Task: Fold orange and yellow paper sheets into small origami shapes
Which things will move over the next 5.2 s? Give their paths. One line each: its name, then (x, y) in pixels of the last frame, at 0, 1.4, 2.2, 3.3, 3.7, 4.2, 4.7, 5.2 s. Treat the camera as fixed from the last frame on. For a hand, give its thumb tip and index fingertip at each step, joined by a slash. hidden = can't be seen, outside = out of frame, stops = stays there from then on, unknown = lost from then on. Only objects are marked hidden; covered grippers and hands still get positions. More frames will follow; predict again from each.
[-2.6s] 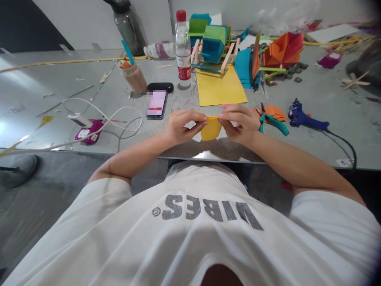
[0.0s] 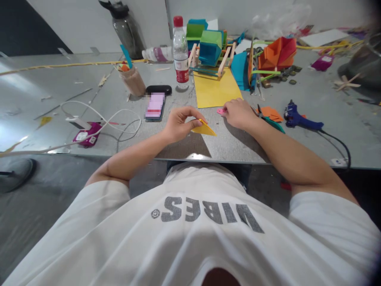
small pink craft knife: (222, 112) (216, 120) (211, 126) (214, 123) (224, 112) (217, 119) stops
left hand: (203, 125)/(200, 123) (205, 118)/(202, 117) (203, 124)/(204, 126) (211, 124)/(203, 127) (205, 117)/(201, 120) (194, 113)/(193, 113) (198, 127)/(198, 122) (204, 123)/(202, 122)
right hand: (219, 112)/(222, 115) (209, 122)/(208, 124) (213, 126)/(211, 129) (216, 125)/(209, 127) (214, 116)/(215, 115) (212, 131)/(207, 119) (212, 129)/(210, 127) (209, 125)/(209, 124)

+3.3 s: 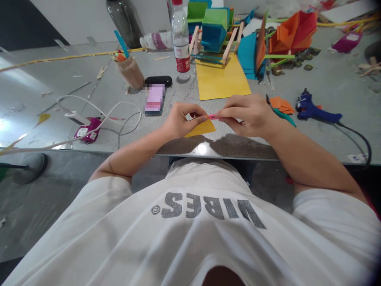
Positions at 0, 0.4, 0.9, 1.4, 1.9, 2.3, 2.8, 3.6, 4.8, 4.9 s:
small folded yellow paper: (201, 128) (202, 123) (201, 119) (205, 121) (208, 120) (215, 119) (220, 89) (205, 91) (202, 106) (206, 105)
small pink craft knife: (217, 117) (228, 104) (221, 112) stops
left hand: (213, 118)/(206, 121) (207, 110)/(203, 113) (195, 106)/(195, 106) (199, 121)/(200, 116) (206, 117)/(204, 116) (211, 117)/(206, 120) (220, 116)/(214, 113) (212, 105)/(204, 111) (202, 100)/(186, 108) (203, 100)/(191, 104)
right hand: (219, 119)/(212, 121) (217, 108)/(218, 107) (215, 125)/(209, 112) (214, 123)/(213, 121) (212, 119)/(211, 118) (219, 114)/(217, 114) (243, 75)/(240, 87) (223, 93)/(217, 87) (217, 103)/(211, 101) (220, 101)/(212, 99)

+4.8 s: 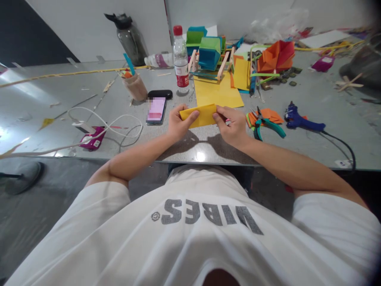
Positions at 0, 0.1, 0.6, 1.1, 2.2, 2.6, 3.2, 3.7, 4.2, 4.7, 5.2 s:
small folded yellow paper: (199, 116) (203, 115) (210, 131) (208, 131) (207, 135) (207, 135) (207, 132) (212, 130) (213, 130) (214, 129) (215, 127)
left hand: (200, 111)/(185, 118) (200, 111)/(189, 115) (206, 129)/(206, 118) (200, 125)/(201, 125) (200, 126)/(201, 125) (200, 123)/(199, 124) (201, 121)/(196, 126) (208, 128)/(201, 126) (208, 125)/(203, 123) (206, 123)/(205, 123) (208, 122)/(207, 121)
right hand: (213, 114)/(208, 112) (215, 112)/(209, 110) (211, 123)/(206, 116) (207, 127)/(207, 122) (208, 133)/(205, 123) (206, 132)/(205, 125) (207, 126)/(211, 128) (210, 121)/(214, 121) (211, 119)/(216, 121) (217, 115)/(216, 120) (218, 111)/(218, 120)

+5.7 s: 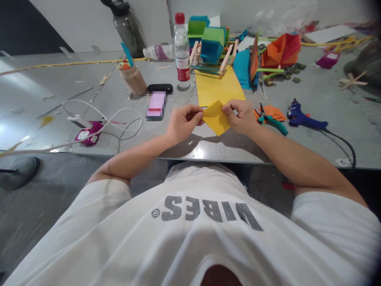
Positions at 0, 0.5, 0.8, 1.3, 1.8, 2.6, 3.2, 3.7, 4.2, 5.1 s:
small folded yellow paper: (217, 118) (212, 108) (210, 104) (211, 125) (213, 127) (213, 124) (205, 117) (204, 115) (212, 130) (197, 132)
left hand: (207, 114)/(204, 115) (201, 102)/(195, 106) (198, 98)/(192, 103) (203, 113)/(199, 114) (205, 119)/(199, 125) (208, 139)/(213, 116) (196, 115)/(198, 112) (193, 116)/(192, 96) (197, 131)/(207, 127) (198, 137)/(193, 130)
right hand: (221, 106)/(229, 116) (225, 101)/(228, 111) (225, 97)/(231, 111) (206, 122)/(214, 121) (207, 115)/(215, 120) (212, 113)/(218, 117) (207, 124)/(212, 103) (216, 126)/(212, 113) (213, 132)/(213, 124) (220, 98)/(224, 96)

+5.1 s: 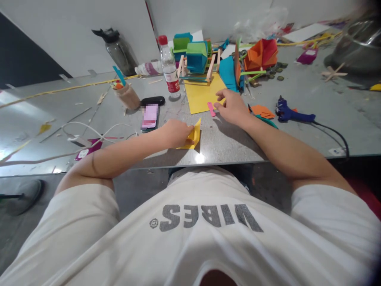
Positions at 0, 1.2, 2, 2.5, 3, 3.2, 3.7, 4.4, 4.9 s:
small folded yellow paper: (192, 137) (200, 137) (200, 136) (198, 136) (197, 136) (197, 136) (196, 135) (197, 126) (197, 126)
left hand: (193, 143)/(188, 137) (198, 136)/(199, 134) (199, 135)/(198, 134) (197, 133)/(197, 132) (195, 132)/(199, 122) (195, 133)/(199, 124) (195, 130)/(196, 122) (198, 140)/(202, 143) (198, 140)/(203, 144)
right hand: (210, 104)/(213, 101) (203, 119)/(209, 113) (204, 122)/(207, 114) (207, 133)/(205, 114) (202, 135)/(203, 115) (201, 130)/(204, 116) (202, 135)/(211, 133) (206, 141)/(212, 137) (208, 146)/(215, 138)

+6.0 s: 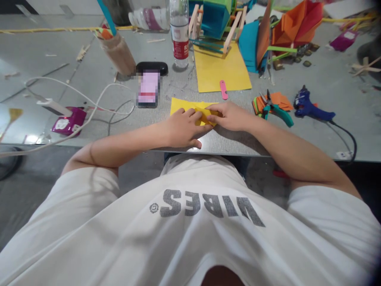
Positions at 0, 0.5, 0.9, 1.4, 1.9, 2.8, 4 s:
left hand: (201, 144)/(211, 126) (202, 150)/(213, 126) (201, 147)/(213, 126) (200, 146)/(210, 124) (196, 137)/(203, 117) (206, 139)/(207, 115) (206, 140)/(213, 120)
right hand: (204, 119)/(209, 120) (209, 111)/(220, 114) (207, 116)/(213, 115) (203, 118)/(204, 114) (204, 119)/(205, 112) (209, 122)/(209, 110) (219, 113)/(213, 115)

